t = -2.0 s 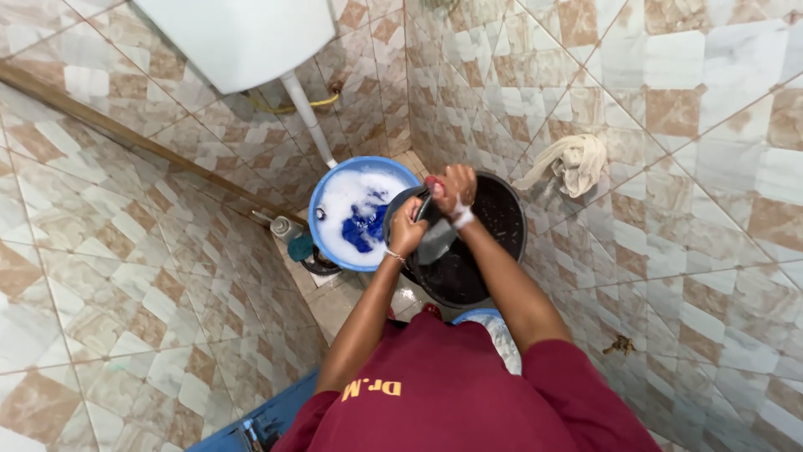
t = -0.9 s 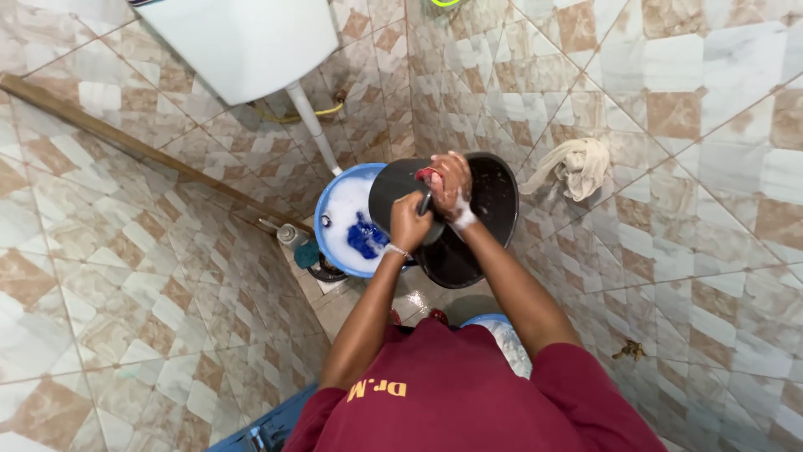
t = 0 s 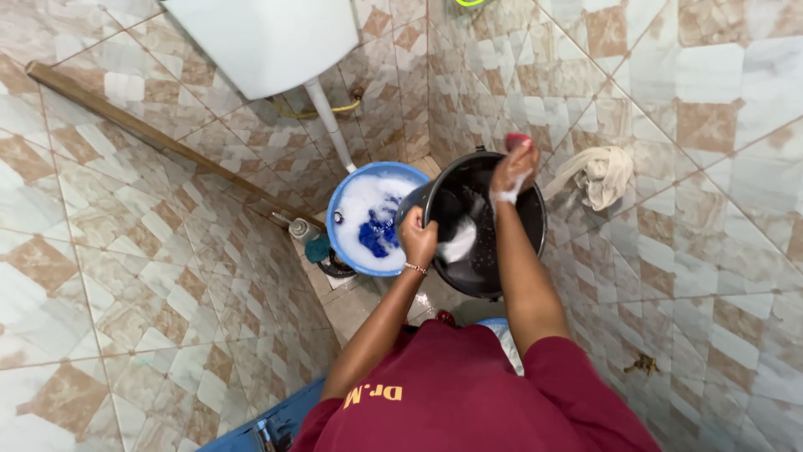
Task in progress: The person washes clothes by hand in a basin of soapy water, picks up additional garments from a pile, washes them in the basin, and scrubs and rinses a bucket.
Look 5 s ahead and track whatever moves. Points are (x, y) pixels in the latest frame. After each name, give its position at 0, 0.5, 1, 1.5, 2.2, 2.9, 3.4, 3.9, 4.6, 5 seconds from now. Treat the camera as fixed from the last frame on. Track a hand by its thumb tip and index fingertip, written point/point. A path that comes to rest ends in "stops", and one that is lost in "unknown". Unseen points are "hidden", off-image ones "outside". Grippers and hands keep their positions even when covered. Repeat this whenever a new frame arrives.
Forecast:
black plastic bucket: (474, 223) (461, 219) (487, 208) (474, 203) (424, 215) (412, 206) (453, 220) (441, 217) (433, 210) (455, 224)
red scrubbing cloth: (517, 142) (513, 151) (486, 158) (463, 181) (442, 231) hidden hidden hidden (459, 178) (446, 192)
left hand: (431, 219)/(423, 223) (424, 214)/(413, 221) (458, 189)/(454, 188) (445, 197)/(426, 212) (405, 208)/(390, 221) (395, 201)/(382, 217) (427, 209)/(409, 220) (416, 210)/(397, 221) (400, 209)/(390, 219) (409, 223)/(404, 225)
right hand: (515, 137)/(508, 144) (506, 145)/(507, 159) (489, 151)/(500, 157) (468, 186)/(473, 182) (435, 225)/(435, 224) (417, 236)/(414, 236) (413, 231)/(405, 232) (444, 205)/(443, 207) (461, 164)/(442, 167) (436, 203)/(440, 205)

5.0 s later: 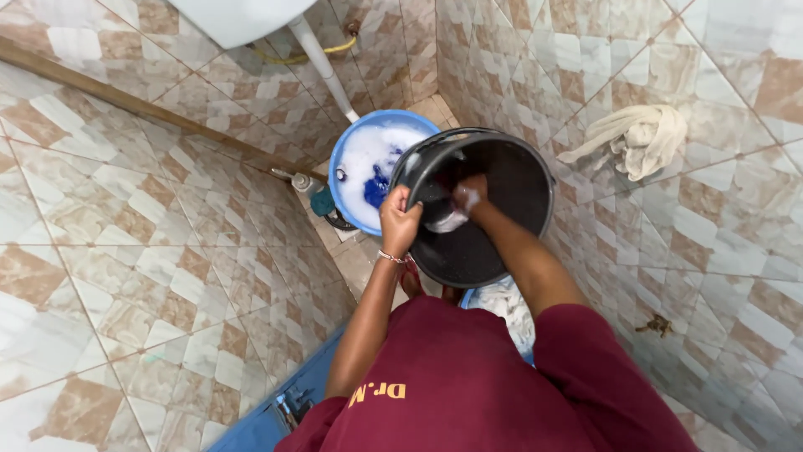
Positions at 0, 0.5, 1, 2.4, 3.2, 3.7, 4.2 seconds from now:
black plastic bucket: (473, 205) (459, 203) (433, 207) (296, 265) (424, 207) (475, 256) (478, 314)
red scrubbing cloth: (461, 155) (441, 178) (419, 186) hidden (314, 212) stops
left hand: (420, 203)/(414, 207) (412, 201)/(400, 216) (383, 205)/(373, 221) (278, 280)/(288, 288) (391, 229)/(392, 237) (447, 268)/(439, 270) (452, 293)/(454, 296)
right hand: (451, 171)/(454, 170) (451, 159)/(424, 160) (417, 162)/(415, 167) (310, 265)/(307, 260) (465, 249)/(456, 244) (503, 302)/(493, 293) (498, 302)/(493, 300)

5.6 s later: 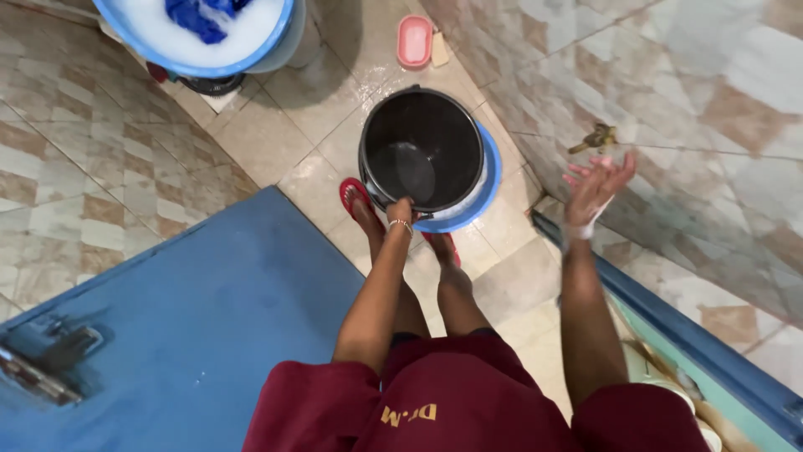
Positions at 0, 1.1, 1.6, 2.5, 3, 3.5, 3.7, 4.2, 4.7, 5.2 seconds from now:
black plastic bucket: (420, 151) (494, 170) (502, 175) (486, 179) (489, 172) (504, 161) (492, 170) (487, 172) (488, 157) (508, 169)
left hand: (410, 194)/(411, 199) (457, 201)/(448, 208) (454, 177)/(446, 197) (450, 194)/(446, 211) (445, 198)/(440, 207) (517, 142)/(529, 143) (563, 134)/(566, 146) (457, 129)/(443, 123) (457, 171)/(448, 191) (481, 186)/(472, 207)
right hand: (597, 166)/(609, 158) (592, 124)/(596, 115) (614, 130)/(608, 126) (569, 158)/(572, 155) (535, 125)/(542, 123) (538, 196)/(538, 191) (536, 206)/(537, 201) (546, 171)/(544, 164) (540, 105)/(541, 108) (608, 153)/(625, 143)

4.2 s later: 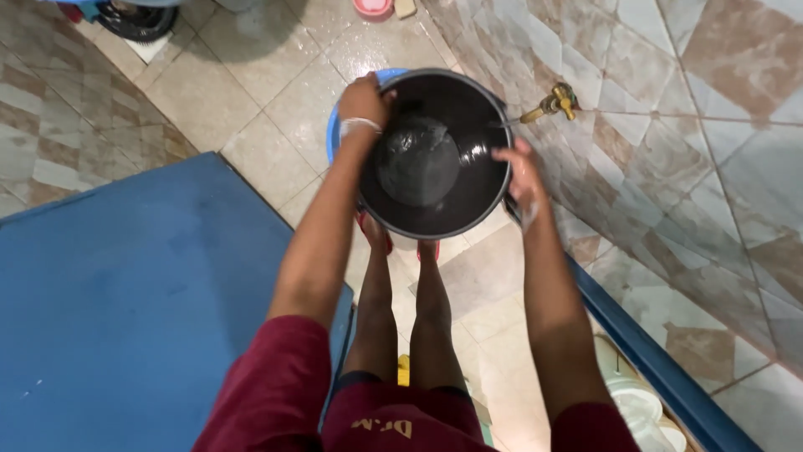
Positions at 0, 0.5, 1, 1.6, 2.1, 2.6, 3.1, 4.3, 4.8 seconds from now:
black plastic bucket: (430, 153) (422, 133) (443, 148) (432, 158) (448, 170) (449, 169) (436, 170) (404, 209) (323, 174)
left hand: (392, 96)/(375, 88) (383, 149)/(371, 174) (408, 169)/(398, 196) (426, 169)/(406, 197) (432, 177)/(416, 204) (430, 179)/(412, 206) (422, 175)/(409, 201) (364, 225)/(330, 248) (284, 194)/(269, 224)
right hand: (503, 155)/(502, 146) (496, 70)/(497, 74) (556, 130)/(581, 118) (558, 89)/(546, 122) (547, 120)/(578, 101) (567, 81)/(564, 107) (563, 97)/(551, 123) (402, 172)/(402, 166) (366, 234)/(362, 222)

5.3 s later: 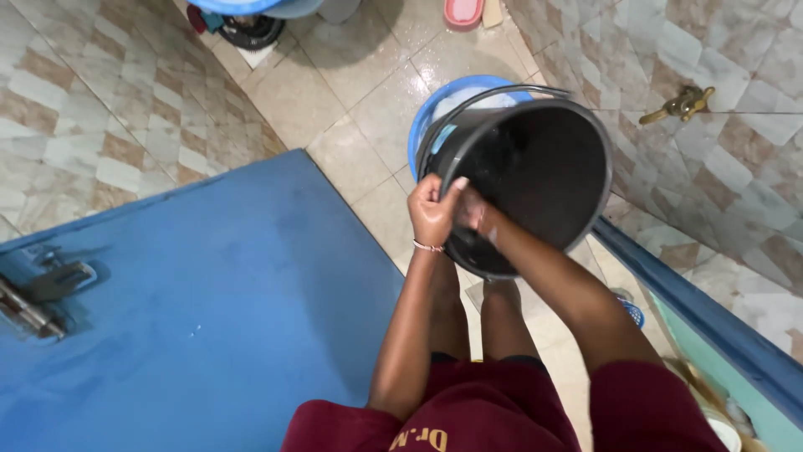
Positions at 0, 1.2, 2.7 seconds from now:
black plastic bucket: (517, 186) (475, 175) (131, 89)
left hand: (459, 179)/(438, 200) (426, 190)/(414, 213) (60, 58)/(69, 39)
right hand: (460, 159)/(452, 153) (423, 209)/(414, 205) (156, 34)/(201, 28)

